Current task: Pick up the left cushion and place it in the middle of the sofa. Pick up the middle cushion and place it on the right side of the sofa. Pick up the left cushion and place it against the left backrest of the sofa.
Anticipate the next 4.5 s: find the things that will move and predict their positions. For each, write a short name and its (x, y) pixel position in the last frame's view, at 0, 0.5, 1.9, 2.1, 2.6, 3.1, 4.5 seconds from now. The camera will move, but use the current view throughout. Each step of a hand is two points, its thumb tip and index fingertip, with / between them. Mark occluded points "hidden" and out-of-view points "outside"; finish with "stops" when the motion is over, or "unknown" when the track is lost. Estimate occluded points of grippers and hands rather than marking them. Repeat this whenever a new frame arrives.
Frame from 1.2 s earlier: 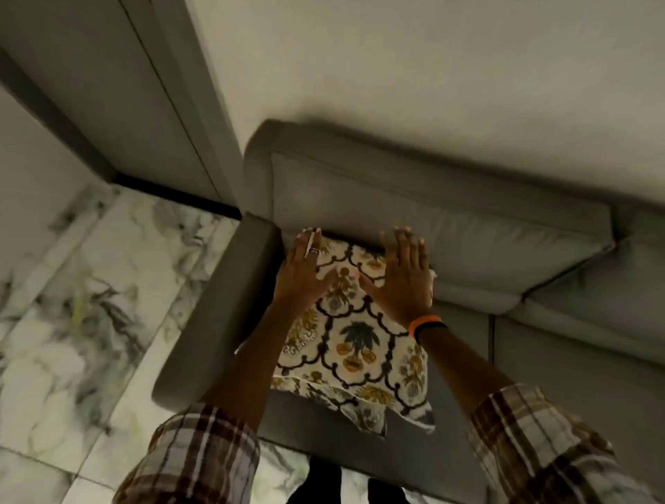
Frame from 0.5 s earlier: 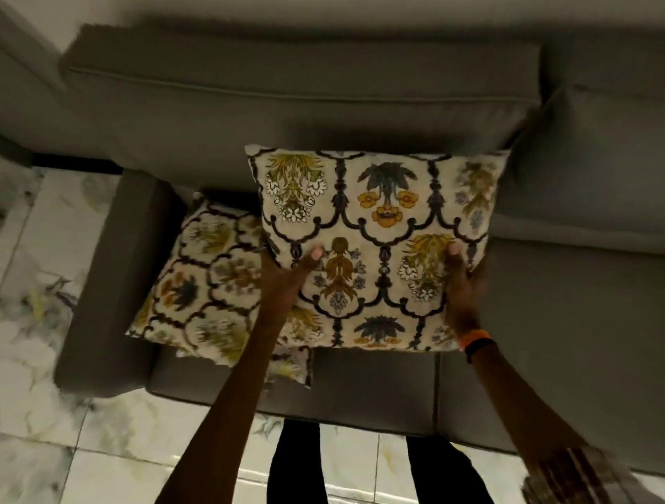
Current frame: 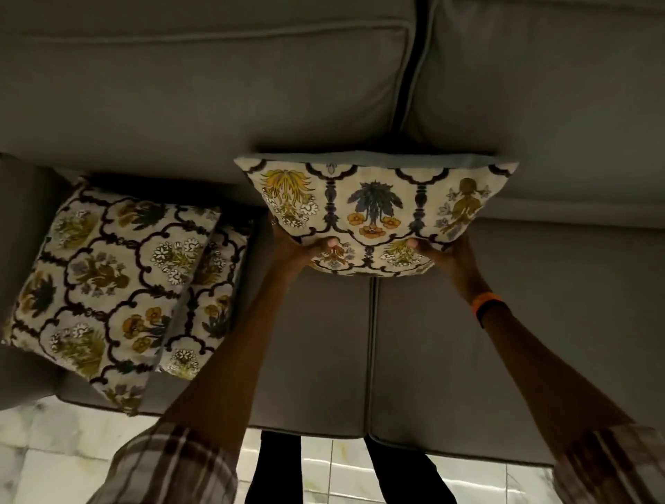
floral patterned cushion: (109, 281) (109, 281) (431, 299) (604, 304) outside outside hidden
floral patterned cushion: (208, 307) (208, 307) (208, 307) (208, 307) hidden hidden (149, 295)
left hand: (331, 246)/(288, 205) (252, 250)/(213, 217) (402, 370)/(385, 342) (562, 369)/(539, 341) outside/(611, 248) outside (116, 271)/(122, 266)
right hand: (409, 246)/(428, 210) (333, 302)/(347, 292) (501, 307)/(518, 250) outside/(664, 233) outside outside (179, 282)/(229, 263)

